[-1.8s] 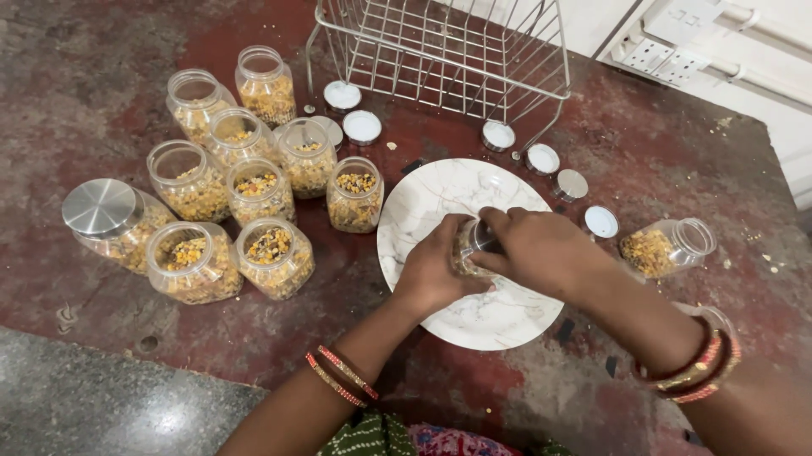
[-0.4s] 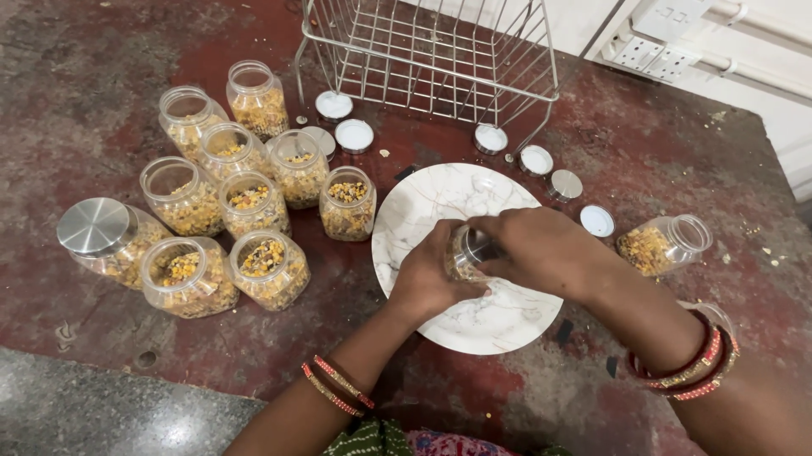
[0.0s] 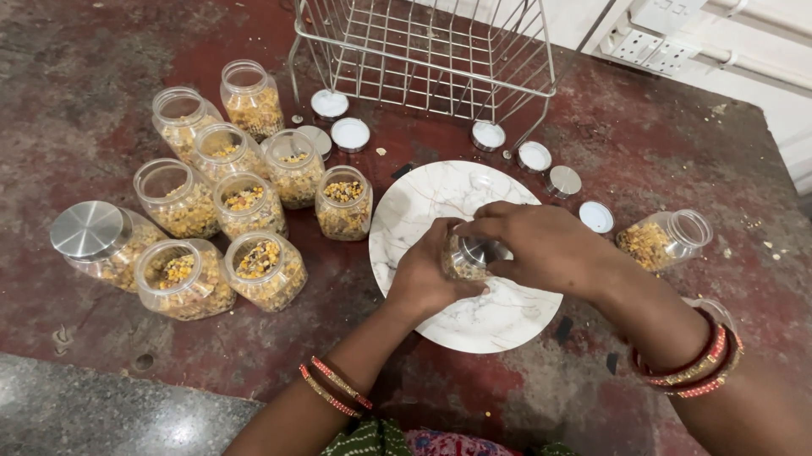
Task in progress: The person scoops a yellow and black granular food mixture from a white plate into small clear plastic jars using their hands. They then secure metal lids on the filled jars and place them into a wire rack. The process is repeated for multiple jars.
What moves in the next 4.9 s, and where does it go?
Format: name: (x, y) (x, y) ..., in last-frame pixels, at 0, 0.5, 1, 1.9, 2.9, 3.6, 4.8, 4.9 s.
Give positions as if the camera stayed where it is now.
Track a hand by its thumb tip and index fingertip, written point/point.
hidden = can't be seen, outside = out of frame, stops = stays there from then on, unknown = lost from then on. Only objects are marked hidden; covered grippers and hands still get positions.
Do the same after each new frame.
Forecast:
small clear jar of yellow and black mixture: (464, 256) (464, 254) (495, 250) (619, 179) (630, 178) stops
small clear jar of yellow and black mixture: (704, 314) (704, 314) (704, 314) (704, 314) (693, 308) (605, 275) (505, 252) (506, 249)
small round metal lid: (476, 246) (475, 246) (513, 240) (639, 157) (656, 159) stops
small round metal lid: (595, 218) (595, 218) (595, 218) (592, 214) (705, 305) (616, 263) (511, 231) (515, 238)
left hand: (487, 292)/(463, 231) (489, 292)/(466, 231) (509, 291)/(482, 216) (583, 239)/(596, 221) (667, 344)/(672, 270) (581, 311)/(588, 238) (504, 284)/(489, 219) (502, 283)/(488, 221)
right hand: (487, 274)/(455, 228) (481, 277)/(455, 220) (507, 257)/(502, 206) (629, 171)/(647, 144) (702, 333)/(694, 276) (598, 272)/(632, 258) (497, 245)/(517, 208) (511, 257)/(508, 211)

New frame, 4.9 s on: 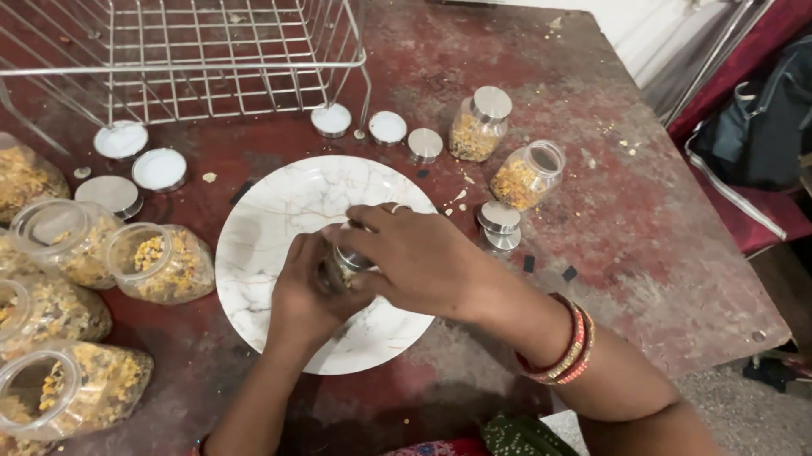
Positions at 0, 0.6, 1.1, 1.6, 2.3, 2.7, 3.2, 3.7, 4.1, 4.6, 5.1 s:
small clear jar of yellow and black mixture: (349, 266) (344, 267) (345, 268) (354, 263) (377, 250) (475, 182) (467, 175) stops
small clear jar of yellow and black mixture: (528, 175) (528, 175) (528, 175) (528, 175) (528, 175) (528, 175) (544, 180) (533, 185) (551, 176) (406, 265) (382, 266)
small round metal lid: (354, 251) (348, 250) (348, 253) (356, 243) (379, 227) (478, 161) stops
small round metal lid: (499, 217) (499, 217) (499, 217) (498, 222) (497, 229) (513, 235) (562, 157) (547, 160) (586, 150) (420, 256) (392, 258)
left hand: (373, 292)/(338, 229) (368, 295)/(338, 235) (368, 300)/(340, 237) (370, 292)/(332, 228) (396, 277)/(353, 213) (483, 211)/(450, 149) (538, 212)/(540, 165) (546, 227)/(526, 151) (520, 234)/(506, 178) (428, 307)/(377, 227) (393, 306)/(358, 230)
right hand: (353, 276)/(336, 223) (343, 276)/(347, 233) (355, 279)/(337, 235) (404, 246)/(417, 194) (483, 238)/(501, 213) (498, 251)/(507, 222) (546, 171)/(560, 142) (536, 176)/(544, 139) (570, 173)/(584, 144) (435, 299)/(406, 239) (409, 294)/(371, 236)

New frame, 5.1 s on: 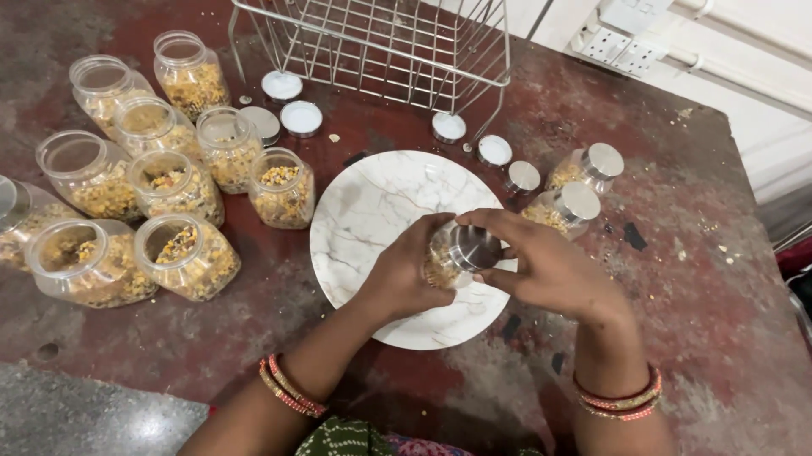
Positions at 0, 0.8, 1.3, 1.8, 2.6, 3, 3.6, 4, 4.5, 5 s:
small clear jar of yellow and black mixture: (454, 256) (451, 253) (452, 254) (447, 253) (451, 257) (444, 258) (434, 239) (453, 195) stops
small clear jar of yellow and black mixture: (282, 189) (282, 189) (282, 189) (282, 189) (282, 189) (282, 189) (282, 189) (282, 189) (292, 180) (353, 211)
small round metal lid: (475, 246) (458, 243) (466, 244) (454, 244) (475, 246) (465, 250) (448, 223) (480, 190) stops
small round metal lid: (568, 300) (568, 300) (568, 300) (568, 300) (568, 300) (568, 300) (568, 300) (566, 298) (413, 235) (406, 276)
left hand: (453, 292)/(447, 216) (446, 293)/(446, 214) (445, 295)/(446, 214) (444, 296)/(445, 216) (446, 295)/(450, 218) (444, 295)/(446, 217) (446, 281)/(415, 198) (334, 191)/(293, 153) (325, 199)/(257, 148) (368, 235)/(335, 172)
right hand: (478, 281)/(463, 221) (450, 274)/(444, 202) (454, 273)/(449, 225) (445, 279)/(437, 224) (451, 261)/(484, 246) (446, 278)/(452, 214) (536, 271)/(561, 253) (555, 311)/(564, 279) (413, 270)/(413, 212) (404, 301)/(401, 255)

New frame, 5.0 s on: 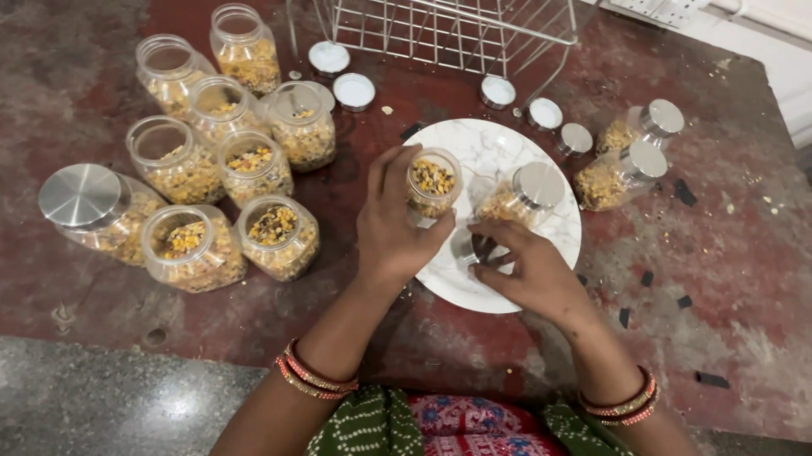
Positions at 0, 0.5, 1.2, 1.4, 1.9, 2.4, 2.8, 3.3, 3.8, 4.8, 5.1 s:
small clear jar of yellow and black mixture: (431, 186) (481, 224) (482, 230) (483, 232) (488, 230) (482, 230) (484, 224) (484, 228) stops
small round metal lid: (480, 248) (527, 210) (502, 211) (498, 219) (508, 214) (500, 215) (503, 210) (501, 209) (502, 213) (499, 212) (505, 219)
left hand: (448, 210)/(416, 148) (487, 259)/(480, 185) (494, 267)/(485, 194) (492, 270)/(481, 193) (493, 270)/(477, 196) (493, 269)/(479, 199) (492, 267)/(482, 191) (492, 269)/(483, 194) (492, 271)/(480, 192) (494, 269)/(485, 194) (493, 269)/(481, 204)
right hand: (479, 273)/(472, 228) (516, 244)/(518, 188) (485, 229)/(511, 209) (485, 199)/(532, 214) (512, 241)/(474, 200) (495, 251)/(489, 200) (489, 251)/(492, 180) (486, 240)/(509, 194) (485, 224)/(513, 198) (479, 233)/(518, 211) (502, 255)/(478, 194)

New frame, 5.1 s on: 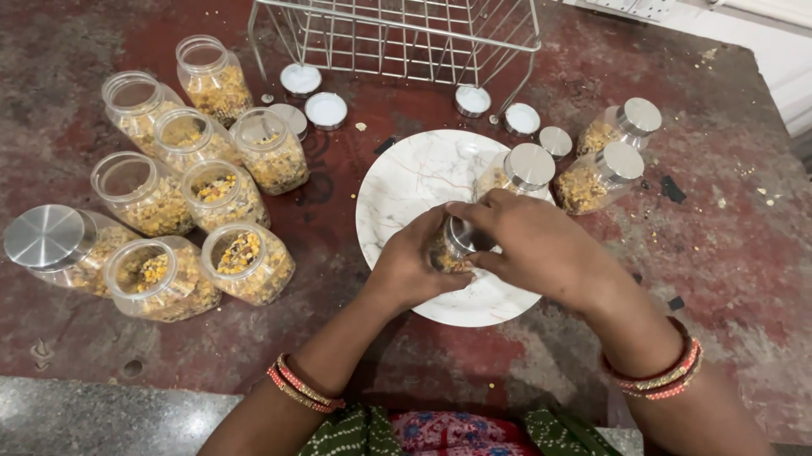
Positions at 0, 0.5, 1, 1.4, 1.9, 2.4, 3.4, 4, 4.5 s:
small clear jar of yellow and black mixture: (513, 177) (513, 177) (513, 177) (513, 177) (513, 177) (546, 198) (639, 221) (646, 220) (646, 220)
small clear jar of yellow and black mixture: (454, 244) (462, 240) (454, 204) (457, 193) (461, 192) (482, 217) (625, 265) (568, 180) outside
small round metal lid: (530, 165) (530, 165) (530, 165) (530, 165) (530, 165) (553, 180) (655, 214) (664, 209) (664, 209)
small round metal lid: (468, 231) (472, 225) (459, 191) (468, 178) (466, 178) (492, 203) (640, 254) (578, 153) outside
small round metal lid: (554, 142) (554, 142) (549, 137) (553, 129) (550, 221) (540, 243) (642, 291) (584, 257) (494, 237)
left hand: (471, 278)/(457, 212) (475, 277)/(454, 201) (458, 239)/(422, 169) (441, 237)/(417, 182) (472, 233)/(438, 150) (488, 260)/(511, 180) (628, 302)/(614, 229) (608, 227)/(561, 142) (498, 1)/outside
right hand: (476, 264)/(448, 204) (495, 228)/(492, 172) (548, 139)/(549, 122) (545, 135)/(552, 119) (555, 222)/(560, 175) (564, 239)/(553, 177) (669, 291)/(661, 238) (600, 254)/(574, 226) (490, 257)/(486, 212)

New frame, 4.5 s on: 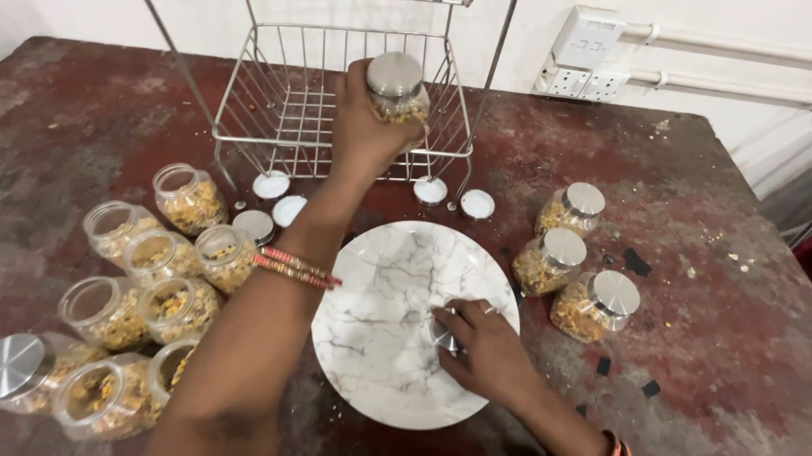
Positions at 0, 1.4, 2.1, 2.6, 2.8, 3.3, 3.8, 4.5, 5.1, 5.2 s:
small clear jar of yellow and black mixture: (547, 263) (565, 262) (328, 110) (355, 52) (376, 72) (415, 99) (403, 100) (403, 93) stops
small clear jar of yellow and black mixture: (593, 308) (587, 306) (380, 235) (333, 213) (339, 199) (339, 199) (339, 199) (325, 191) (391, 51) (391, 59)
small clear jar of yellow and black mixture: (398, 96) (417, 147) (417, 147) (417, 147) (417, 147) (416, 149) (401, 137) (409, 138) stops
small round metal lid: (563, 247) (573, 250) (288, 88) (333, 28) (362, 37) (415, 79) (403, 76) (399, 67) hidden hidden
small round metal lid: (615, 293) (610, 300) (407, 238) (356, 202) (338, 189) (338, 189) (338, 189) (325, 173) (392, 32) (392, 41)
small round metal lid: (395, 75) (418, 123) (418, 123) (418, 123) (418, 123) (418, 122) (406, 109) stops
left hand: (419, 124)/(375, 61) (558, 299)/(590, 236) (348, 132)/(283, 68) (371, 78)/(324, 5) (380, 83)/(347, 20) (418, 91)/(399, 85) (382, 85)/(374, 68) (333, 209)/(299, 166) (406, 55)/(363, 7) (404, 65)/(371, 33)
right hand: (443, 354)/(435, 308) (584, 321)/(614, 272) (388, 265)/(398, 209) (332, 232)/(329, 194) (395, 168)/(392, 157) (422, 85)/(426, 82) (400, 98)/(396, 81) (357, 223)/(348, 155) (412, 80)/(424, 31) (405, 92)/(415, 58)

